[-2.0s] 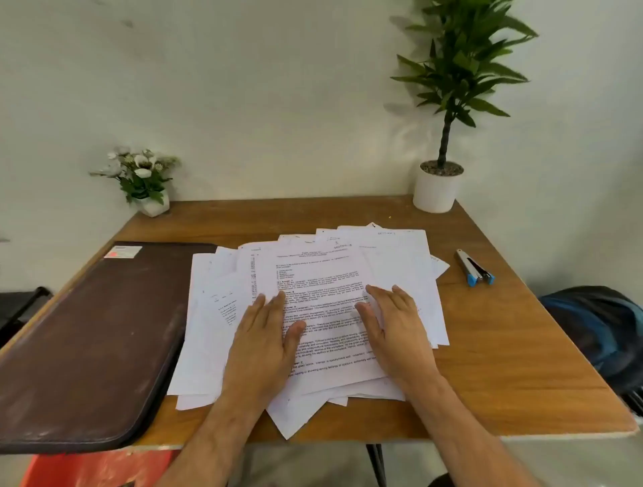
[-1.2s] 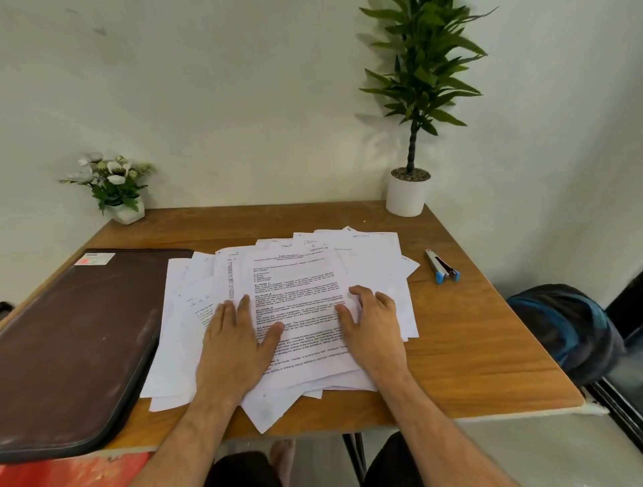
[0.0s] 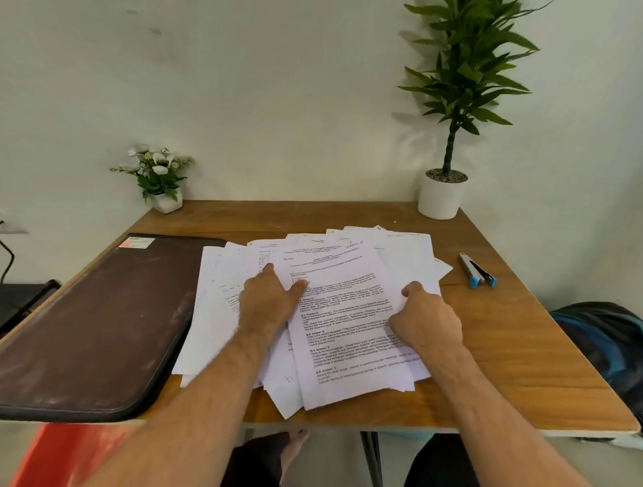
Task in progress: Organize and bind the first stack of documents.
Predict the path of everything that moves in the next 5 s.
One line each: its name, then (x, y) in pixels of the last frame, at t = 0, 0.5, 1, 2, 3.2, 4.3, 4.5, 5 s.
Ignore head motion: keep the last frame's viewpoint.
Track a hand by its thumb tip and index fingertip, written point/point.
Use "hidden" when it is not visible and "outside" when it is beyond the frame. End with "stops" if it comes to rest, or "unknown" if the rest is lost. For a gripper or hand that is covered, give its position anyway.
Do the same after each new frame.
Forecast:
printed answer sheet: (344, 321) (347, 328) stops
left hand: (306, 279)/(276, 272) (315, 287)/(282, 261) (289, 284)/(282, 254) (289, 261)/(276, 265) (301, 270)/(279, 257) (273, 254)/(290, 265) (280, 260)/(273, 254) (289, 264)/(263, 253)
right hand: (394, 315)/(404, 294) (315, 287)/(321, 249) (311, 280)/(305, 245) (330, 272)/(322, 268) (323, 285)/(333, 272) (327, 274)/(338, 264) stops

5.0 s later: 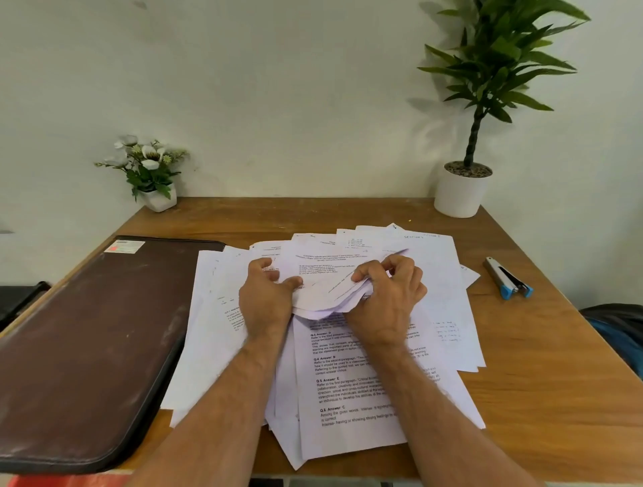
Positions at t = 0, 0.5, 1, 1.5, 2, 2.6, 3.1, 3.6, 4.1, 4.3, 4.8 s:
printed answer sheet: (372, 356) (373, 359) (384, 362) (382, 363) (391, 368) (422, 373) (410, 365) (416, 363) (401, 343) (398, 340) (402, 345)
Pre Examination Training title page: hidden hidden hidden hidden hidden hidden hidden (525, 255) (525, 255) (525, 255) (476, 250)
pile of loose white papers: (309, 316) (310, 319) (309, 319) (311, 319) (304, 324) (323, 320) (305, 320) (305, 320) (296, 315) (289, 313) (289, 313)
left hand: (298, 273)/(268, 259) (307, 289)/(313, 291) (292, 257)/(303, 279) (361, 268)/(337, 265) (372, 274)/(350, 268) (334, 300)/(352, 299) (372, 259)/(347, 264) (346, 273)/(344, 270) (355, 215)/(325, 197) (382, 247)/(393, 222) (375, 277)/(380, 257)
right hand: (346, 286)/(355, 275) (345, 281)/(363, 248) (368, 299)/(369, 282) (370, 302)/(386, 285) (371, 296)/(380, 283) (386, 281)/(411, 245) (389, 296)/(386, 272) (382, 289)/(388, 266) (390, 274)/(390, 225) (424, 271)/(427, 240) (440, 269)/(455, 268)

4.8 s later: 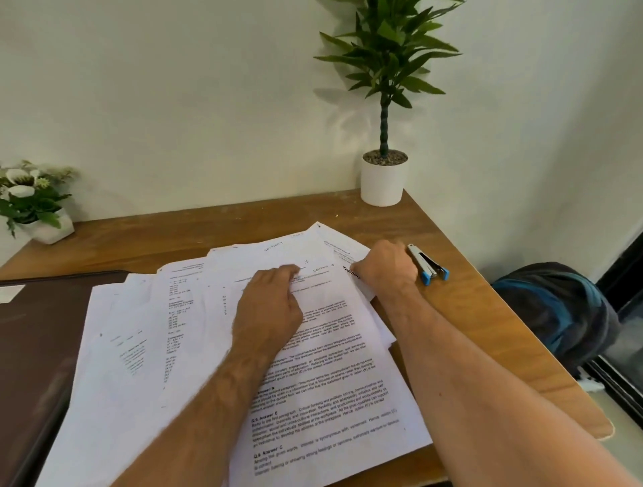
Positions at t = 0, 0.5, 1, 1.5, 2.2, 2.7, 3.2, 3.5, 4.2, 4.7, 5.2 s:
Pre Examination Training title page: (344, 259) (333, 256) (328, 253) (324, 255) (253, 170) hidden hidden outside outside outside outside
pile of loose white papers: (206, 336) (206, 336) (206, 336) (206, 336) (206, 336) (206, 336) (206, 336) (206, 336) (206, 336) (206, 336) (211, 349)
left hand: (291, 286)/(295, 264) (287, 290)/(287, 273) (288, 288)/(292, 282) (285, 289)/(289, 282) (288, 293)/(272, 275) (173, 232)/(162, 221) (211, 290)/(222, 287) (227, 319)/(231, 310) (252, 307)/(230, 293) (255, 306)/(224, 272) (242, 316)/(261, 305)
right hand: (359, 265)/(374, 262) (356, 266)/(375, 255) (348, 265)/(369, 262) (349, 246)/(357, 241) (335, 121)/(328, 112) (313, 62)/(309, 59) (316, 281)/(327, 234) (278, 327)/(240, 274) (277, 325)/(271, 330) (277, 322)/(267, 330) (295, 315)/(284, 301)

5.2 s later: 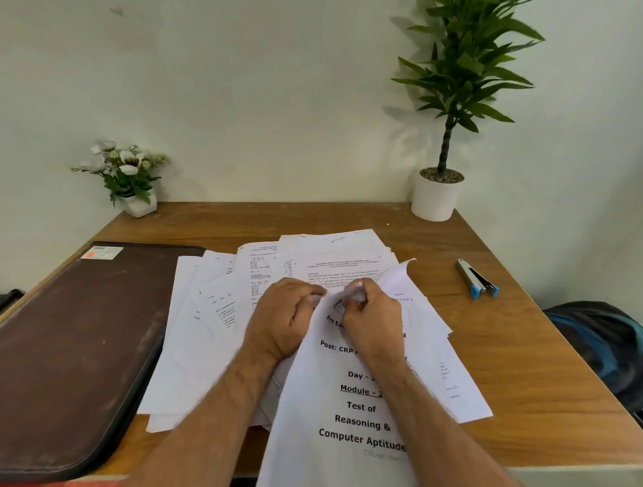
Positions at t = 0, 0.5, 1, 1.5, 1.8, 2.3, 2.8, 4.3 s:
Pre Examination Training title page: (360, 382) (359, 374) (362, 376) (373, 376) (380, 376) stops
pile of loose white papers: (276, 321) (288, 320) (293, 320) (298, 317) (306, 317) (301, 316) (304, 312) (310, 310)
left hand: (311, 296)/(324, 290) (314, 291)/(305, 268) (315, 300)/(327, 299) (296, 285)/(262, 278) (296, 285)/(274, 262) (321, 302)/(324, 299) (304, 278)/(293, 264) (304, 280)/(297, 257)
right hand: (355, 303)/(346, 289) (362, 297)/(360, 265) (353, 307)/(344, 266) (371, 312)/(367, 299) (374, 313)/(369, 301) (362, 304)/(373, 258) (359, 307)/(348, 263) (369, 318)/(366, 301)

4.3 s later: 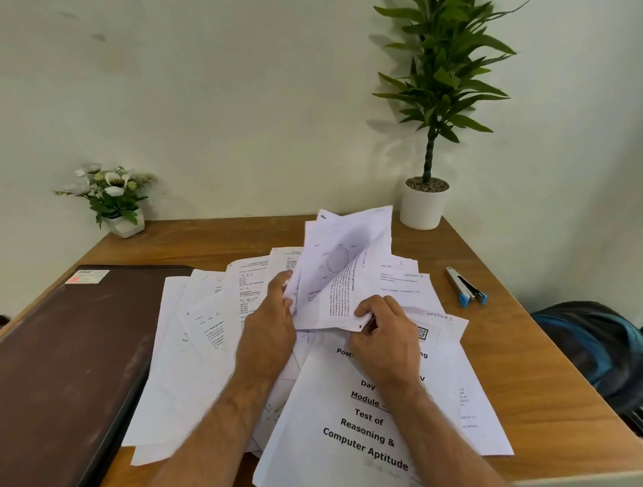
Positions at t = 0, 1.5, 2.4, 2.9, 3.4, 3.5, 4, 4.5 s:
pile of loose white papers: (301, 326) (299, 332) (297, 329) (274, 330) (270, 336) (272, 335) (281, 334) (274, 337)
left hand: (295, 297)/(287, 274) (314, 319)/(317, 319) (321, 301)/(336, 308) (275, 299)/(233, 289) (338, 309)/(330, 324) (325, 301)/(331, 320) (270, 315)/(212, 297) (306, 296)/(303, 294)
right hand: (361, 332)/(357, 315) (335, 328)/(373, 272) (356, 318)/(371, 279) (362, 321)/(349, 315) (343, 328)/(328, 290) (348, 325)/(334, 300) (354, 323)/(339, 308) (350, 323)/(337, 308)

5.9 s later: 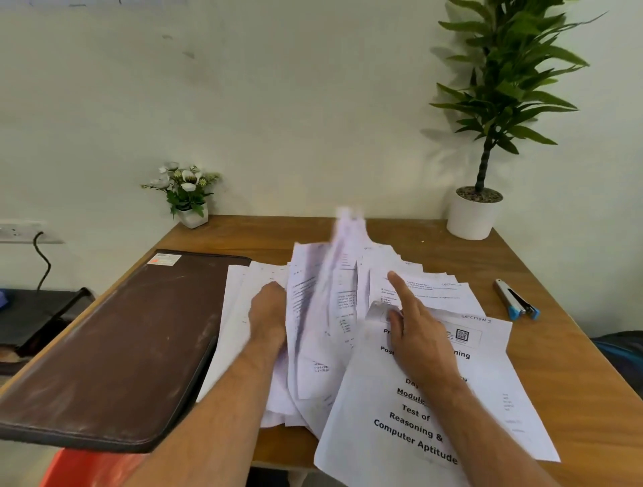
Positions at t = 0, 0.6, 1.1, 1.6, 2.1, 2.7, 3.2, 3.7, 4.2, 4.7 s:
Pre Examination Training title page: (417, 387) (388, 390) (351, 323) (355, 283) (414, 350) (383, 415) (388, 419) (380, 415) (388, 421) (382, 417)
white printed sheet: (276, 351) (267, 350) (276, 318) (241, 282) (316, 355) (300, 433) (311, 435) (302, 430) (309, 431) (304, 426)
pile of loose white papers: (321, 326) (294, 342) (273, 412) (273, 412) (273, 412) (273, 412) (273, 412) (279, 342) (294, 350) (287, 337)
left hand: (282, 293)/(284, 305) (267, 280)/(268, 305) (258, 217)/(266, 202) (230, 47)/(257, 52) (294, 202)/(316, 196) (305, 303)/(311, 294) (298, 315)/(313, 311) (293, 306)/(273, 293) (333, 330)/(344, 325) (306, 309)/(294, 298)
right hand: (391, 312)/(390, 273) (345, 310)/(343, 307) (313, 237)/(310, 236) (319, 116)/(364, 29) (331, 202)/(337, 178) (332, 302)/(330, 281) (343, 320)/(342, 320) (335, 320)/(332, 320) (346, 328)/(347, 292) (341, 326)/(333, 279)

